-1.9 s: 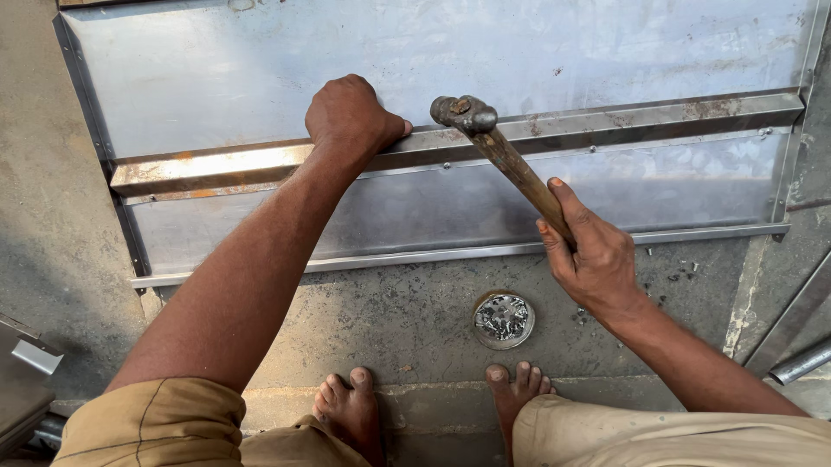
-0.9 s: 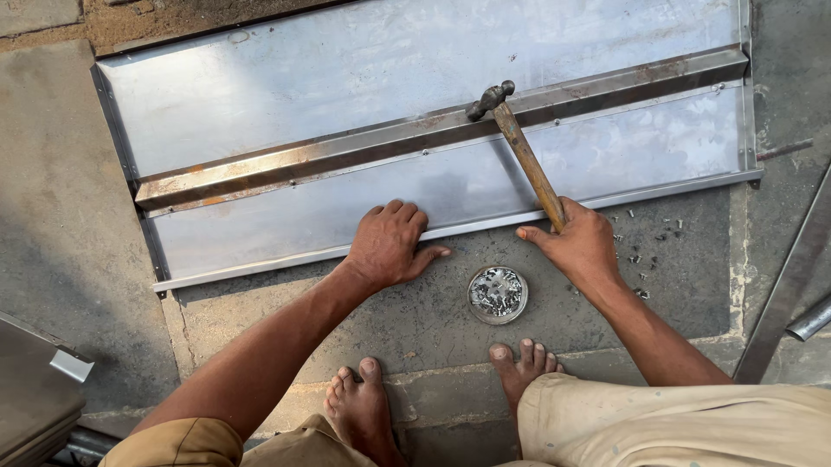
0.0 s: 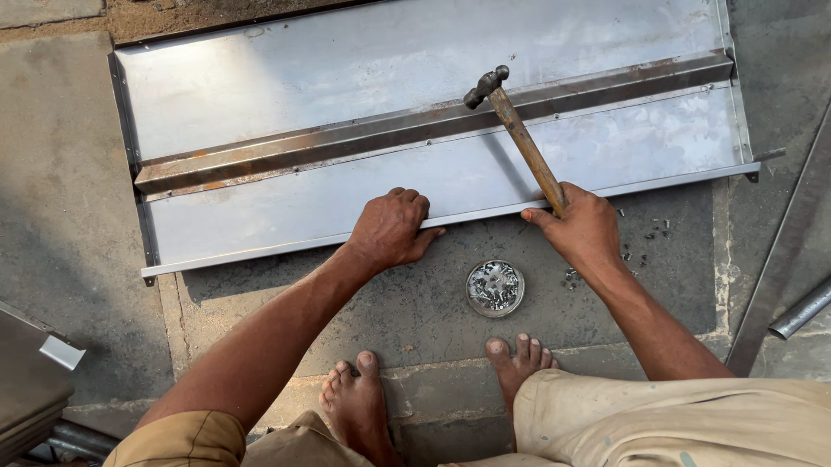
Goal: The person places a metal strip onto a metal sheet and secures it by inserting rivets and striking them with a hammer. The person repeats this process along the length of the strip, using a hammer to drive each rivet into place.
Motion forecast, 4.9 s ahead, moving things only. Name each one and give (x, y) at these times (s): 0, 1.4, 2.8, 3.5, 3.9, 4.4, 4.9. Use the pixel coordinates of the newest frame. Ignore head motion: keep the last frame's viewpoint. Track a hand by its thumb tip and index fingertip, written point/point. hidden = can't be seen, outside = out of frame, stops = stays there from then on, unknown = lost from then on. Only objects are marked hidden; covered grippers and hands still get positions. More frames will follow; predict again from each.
ball-peen hammer with wooden handle: (522, 140) (481, 130) (510, 150) (521, 131) (489, 129) (478, 135) (494, 118)
metal sheet panel with riveted strip: (435, 123) (420, 114) (437, 125) stops
left hand: (441, 233)/(414, 221) (397, 109)/(384, 123) (395, 110)/(382, 122) (396, 113)/(383, 125) (392, 113)/(381, 125) (386, 117)/(376, 124) (414, 123)/(404, 121)
right hand: (521, 215)/(549, 209) (512, 184)/(532, 188) (516, 223)/(533, 209) (519, 186)/(533, 174) (503, 177)/(522, 169) (510, 186)/(530, 182) (504, 184)/(507, 190)

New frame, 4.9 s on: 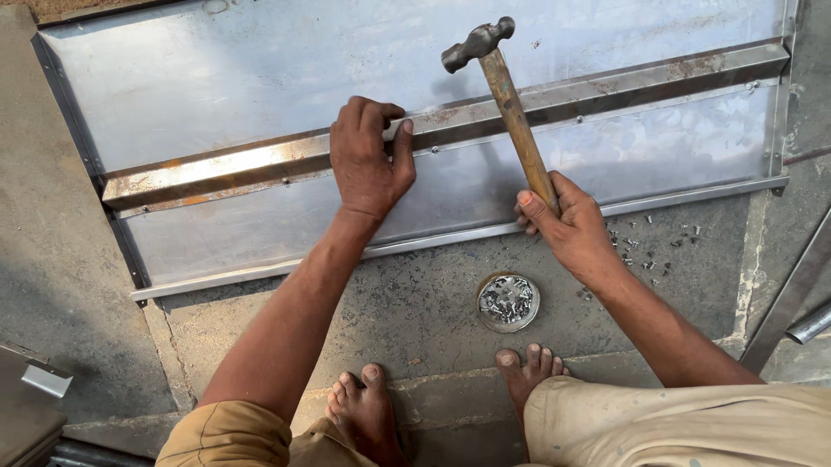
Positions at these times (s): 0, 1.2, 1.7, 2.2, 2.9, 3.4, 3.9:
ball-peen hammer with wooden handle: (514, 117) (585, 170) (562, 171) outside (549, 166) (575, 172) (567, 167)
small steel nut: hidden (421, 114) (430, 106) (430, 106) (430, 106) (433, 106) (437, 106)
left hand: (421, 127)/(408, 125) (424, 112)/(425, 103) (391, 116)/(396, 94) (380, 148)/(387, 121) (417, 53)/(425, 24) outside (433, 102)/(437, 99)
right hand: (523, 197)/(526, 200) (577, 241)/(551, 220) (573, 261)/(581, 265) (751, 294)/(696, 249) (555, 245)/(556, 264) (578, 244)/(574, 262) (575, 244)/(572, 266)

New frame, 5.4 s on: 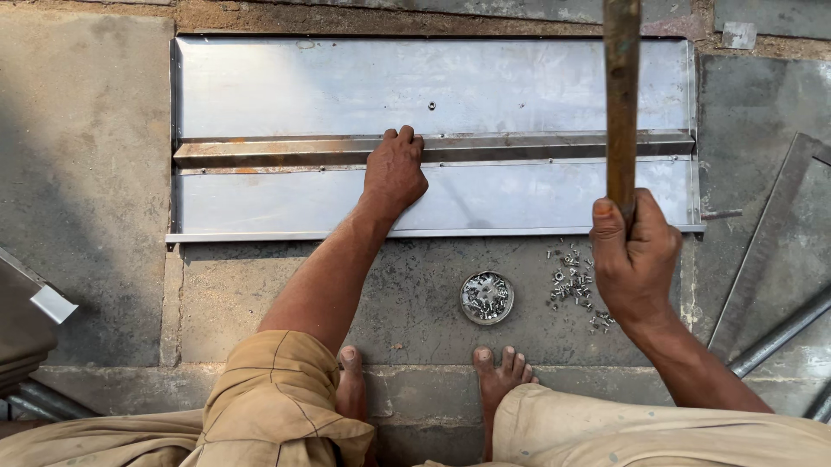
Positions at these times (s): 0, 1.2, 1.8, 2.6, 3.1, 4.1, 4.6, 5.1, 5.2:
ball-peen hammer with wooden handle: (622, 104) (489, 169) (547, 174) (754, 298) (738, 312) stops
metal sheet panel with riveted strip: (435, 140) (435, 140) (435, 140) (435, 140) (435, 140) (434, 130) (437, 141) (441, 152) (432, 159)
left hand: (410, 166)/(414, 148) (410, 170)/(415, 142) (412, 163)/(414, 144) (408, 99)/(415, 97) (327, 255)/(324, 235) (332, 239)/(296, 225) unknown
right hand: (609, 207)/(609, 228) (514, 229)/(530, 246) (547, 235)/(553, 260) (675, 332)/(685, 329) (589, 317)/(590, 308) (573, 309)/(568, 301) (339, 169)/(351, 159) (435, 171)/(441, 162) (520, 186)/(518, 174)

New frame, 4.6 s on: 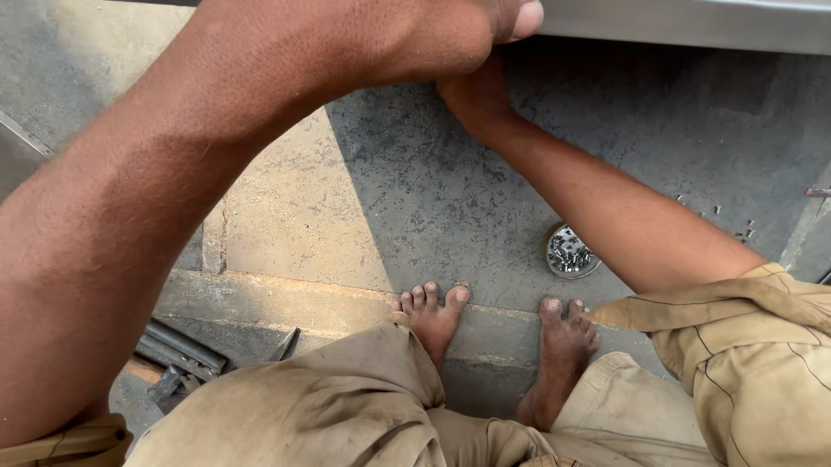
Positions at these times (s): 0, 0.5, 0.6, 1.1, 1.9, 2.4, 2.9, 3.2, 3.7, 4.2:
ball-peen hammer with wooden handle: (823, 298) (823, 298) (823, 298) (812, 300) outside outside (571, 54) (500, 39) (495, 49) (478, 38)
metal sheet panel with riveted strip: (597, 42) (610, 64) (594, 72) (564, 50) (571, 51) (555, 47) (557, 36) stops
right hand: (426, 60)/(440, 47) (551, 84)/(559, 73) (651, 121)/(651, 105) (785, 295)/(788, 295) (828, 266)/(818, 276) (796, 196)/(812, 200) (563, 139)/(596, 86) (508, 113)/(529, 49) (500, 119)/(521, 59) (494, 118)/(512, 57)

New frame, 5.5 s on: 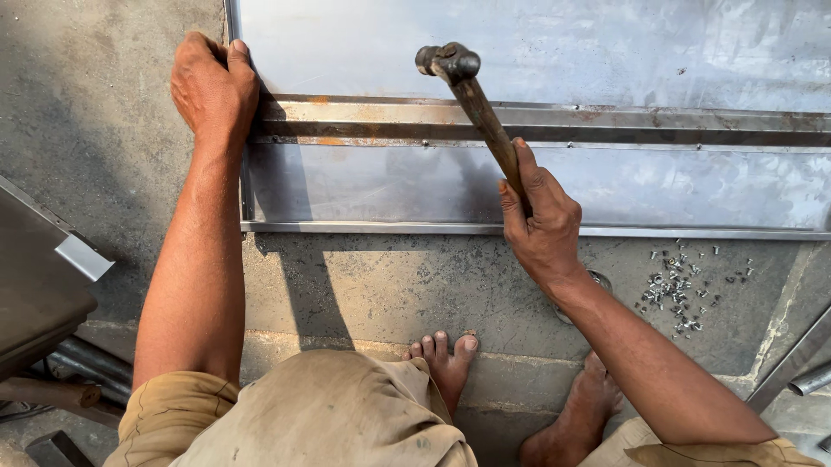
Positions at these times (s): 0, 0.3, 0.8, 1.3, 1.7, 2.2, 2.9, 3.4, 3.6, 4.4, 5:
ball-peen hammer with wooden handle: (484, 122) (481, 108) (510, 134) (534, 117) (585, 141) (594, 140) (522, 138) (467, 128) (443, 111) (505, 122) (540, 147)
small steel nut: hidden hidden hidden (404, 67) (397, 62) (394, 60) (385, 54) (349, 37) (350, 35) (408, 80) (414, 89)
left hand: (238, 45)/(225, 62) (239, 43)/(225, 60) (215, 56)/(207, 19) (399, 64)/(406, 60) (395, 62)/(401, 58) (390, 63)/(397, 56) (383, 53)/(390, 46) (347, 25)/(356, 17) (348, 35)/(356, 25) (406, 79)/(415, 72) (425, 94)/(428, 94)
right hand: (496, 184)/(515, 136) (488, 178)/(510, 129) (520, 199)/(536, 152) (526, 193)/(553, 148) (562, 200)/(598, 158) (569, 207)/(609, 169) (523, 194)/(557, 148) (471, 190)/(490, 138) (459, 179)/(475, 128) (509, 189)/(531, 150) (533, 213)/(558, 177)

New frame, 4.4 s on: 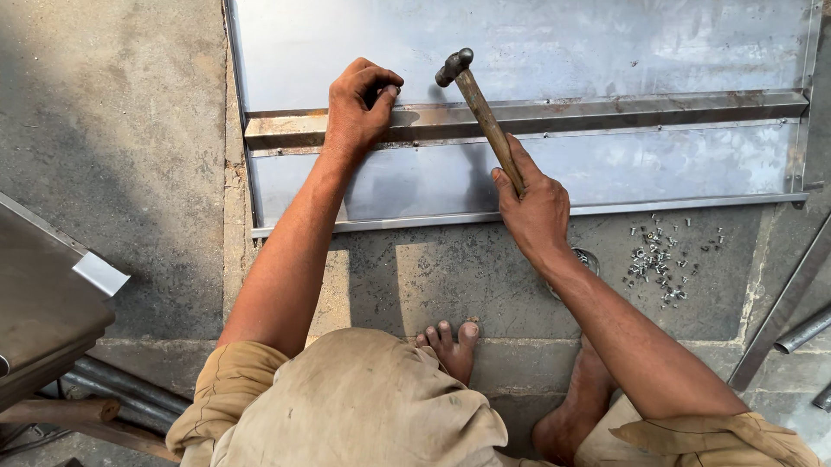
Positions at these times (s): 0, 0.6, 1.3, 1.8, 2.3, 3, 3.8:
ball-peen hammer with wooden handle: (484, 119) (517, 139) (503, 141) (548, 120) (554, 104) (564, 77) (482, 136)
small steel nut: (395, 88) (400, 96) (407, 105) (410, 106) (410, 106) (417, 82) hidden
left hand: (392, 88)/(400, 82) (410, 102)/(413, 101) (409, 105)/(410, 101) (399, 93)/(407, 91) (362, 63)/(374, 56) (427, 93)/(419, 75) (350, 64)/(346, 54)
right hand: (494, 179)/(510, 144) (518, 198)/(536, 164) (507, 197)/(525, 165) (534, 205)/(540, 192) unknown

